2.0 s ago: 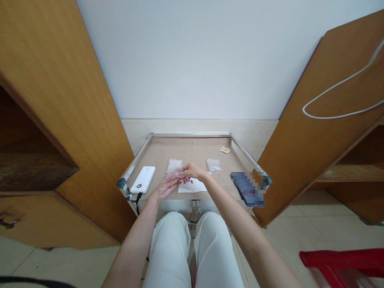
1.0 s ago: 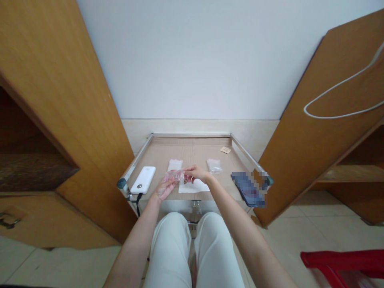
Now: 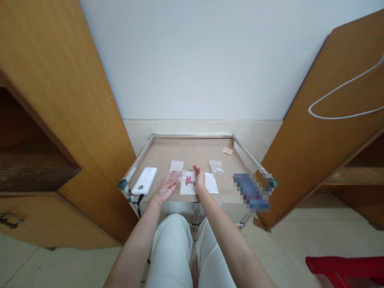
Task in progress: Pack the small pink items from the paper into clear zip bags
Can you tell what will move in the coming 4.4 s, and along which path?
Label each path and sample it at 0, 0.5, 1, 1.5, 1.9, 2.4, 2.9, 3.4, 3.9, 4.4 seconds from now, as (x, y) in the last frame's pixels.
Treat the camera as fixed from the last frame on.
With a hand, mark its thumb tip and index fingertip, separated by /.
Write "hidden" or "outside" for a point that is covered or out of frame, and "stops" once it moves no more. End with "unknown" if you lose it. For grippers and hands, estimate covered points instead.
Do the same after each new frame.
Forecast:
clear zip bag: (174, 178) (177, 176) (186, 176) (188, 175) (189, 175) (187, 176) (185, 176) (184, 174) (186, 172) (189, 170)
left hand: (176, 180)/(175, 173) (179, 178)/(178, 170) (189, 178)/(186, 171) (191, 178)/(188, 170) (192, 178)/(188, 170) (190, 178)/(185, 171) (185, 177)/(182, 170) (182, 176)/(180, 169) (181, 175)/(182, 171) (182, 177)/(184, 172)
right hand: (199, 169)/(193, 165) (199, 170)/(194, 166) (199, 170)/(193, 165) (198, 170)/(193, 167) (199, 171)/(194, 167) (199, 171)/(195, 168) (198, 170)/(195, 168) (194, 169)/(194, 170) (190, 171)/(192, 173) (197, 169)/(197, 170)

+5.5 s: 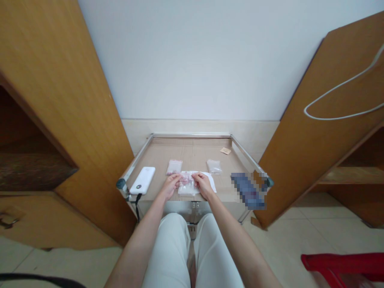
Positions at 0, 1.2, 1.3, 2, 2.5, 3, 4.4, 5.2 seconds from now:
clear zip bag: (187, 182) (187, 189) (187, 189) (187, 190) (187, 190) (187, 191) (187, 186) (185, 181)
left hand: (183, 176)/(182, 177) (185, 179)/(184, 181) (185, 178)/(184, 181) (188, 181)/(188, 182) (189, 182)/(187, 183) (188, 181)/(186, 183) (182, 177)/(182, 178) (180, 173)/(179, 173)
right hand: (193, 175)/(194, 179) (192, 178)/(193, 182) (192, 179)/(192, 182) (189, 181)/(189, 182) (188, 182)/(189, 183) (191, 181)/(191, 182) stops

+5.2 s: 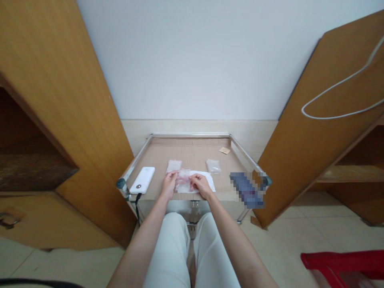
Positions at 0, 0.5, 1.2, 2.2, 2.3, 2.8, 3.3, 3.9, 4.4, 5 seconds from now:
clear zip bag: (184, 180) (186, 176) (185, 172) (212, 163) stops
left hand: (179, 172)/(179, 173) (182, 177)/(182, 176) (181, 174)/(180, 173) (181, 175)/(182, 176) (181, 175)/(182, 176) (182, 175)/(182, 176) (181, 175)/(182, 176) (177, 172)/(179, 167) (177, 175)/(178, 167) (173, 162)/(174, 162)
right hand: (190, 177)/(191, 181) (193, 174)/(193, 175) (193, 174)/(190, 172) (215, 158)/(217, 159) (216, 159)/(217, 159) (215, 164)/(217, 163) (208, 166)/(207, 164) (200, 172)/(199, 174) stops

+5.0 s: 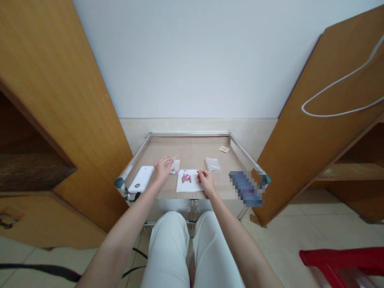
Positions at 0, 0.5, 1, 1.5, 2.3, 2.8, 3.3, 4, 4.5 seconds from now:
clear zip bag: (172, 163) (175, 169) (177, 172) (177, 175) (175, 177) (174, 178) (173, 178) (174, 176) (175, 175)
left hand: (171, 161)/(173, 161) (167, 170)/(167, 169) (172, 174)/(170, 167) (174, 178)/(174, 174) (175, 175)/(175, 175) (176, 177)/(174, 178) (175, 175)/(172, 179) (176, 177)/(172, 180) (176, 176)/(174, 177)
right hand: (199, 171)/(197, 174) (198, 171)/(197, 174) (196, 170)/(195, 174) (181, 171)/(181, 174) (177, 177)/(175, 177) (176, 176)/(177, 177) (175, 176)/(175, 176) (182, 172)/(180, 170) (182, 176)/(182, 176)

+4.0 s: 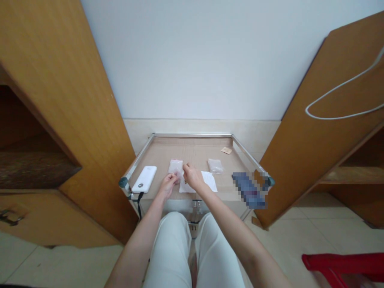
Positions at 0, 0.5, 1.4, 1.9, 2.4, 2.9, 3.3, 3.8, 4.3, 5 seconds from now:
left hand: (180, 177)/(176, 181) (180, 176)/(178, 178) (176, 176)/(177, 172) (175, 175)/(175, 170) (181, 183)/(184, 176) (179, 182)/(181, 171) (178, 178)/(179, 173) (178, 178)/(177, 175) (178, 178)/(177, 175) (184, 178)/(184, 172)
right hand: (186, 172)/(183, 170) (186, 176)/(186, 176) (187, 176)/(186, 176) (185, 175)/(187, 181) (181, 177)/(183, 180) (182, 181)/(182, 180) (183, 177)/(182, 180) (198, 166)/(195, 165) (199, 167)/(195, 164) (201, 168)/(193, 166)

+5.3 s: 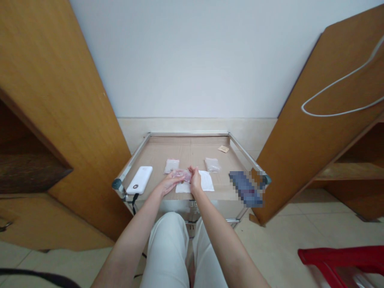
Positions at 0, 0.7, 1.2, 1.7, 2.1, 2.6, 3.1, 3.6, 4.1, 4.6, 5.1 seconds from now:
left hand: (184, 178)/(185, 172) (187, 178)/(185, 170) (188, 177)/(186, 170) (188, 181)/(186, 166) (191, 175)/(189, 168) (189, 173)/(186, 168) (187, 172)/(184, 166) (178, 173)/(178, 168) (175, 174)/(176, 166) (172, 171)/(175, 169) (177, 175)/(178, 170)
right hand: (196, 168)/(189, 166) (196, 168)/(188, 166) (196, 168)/(188, 167) (197, 168)/(189, 167) (197, 168)/(189, 167) (199, 168)/(191, 167) (199, 168)/(191, 167) (198, 168)/(192, 167) (189, 168)/(187, 169) (185, 170)/(186, 172) (191, 167)/(192, 169)

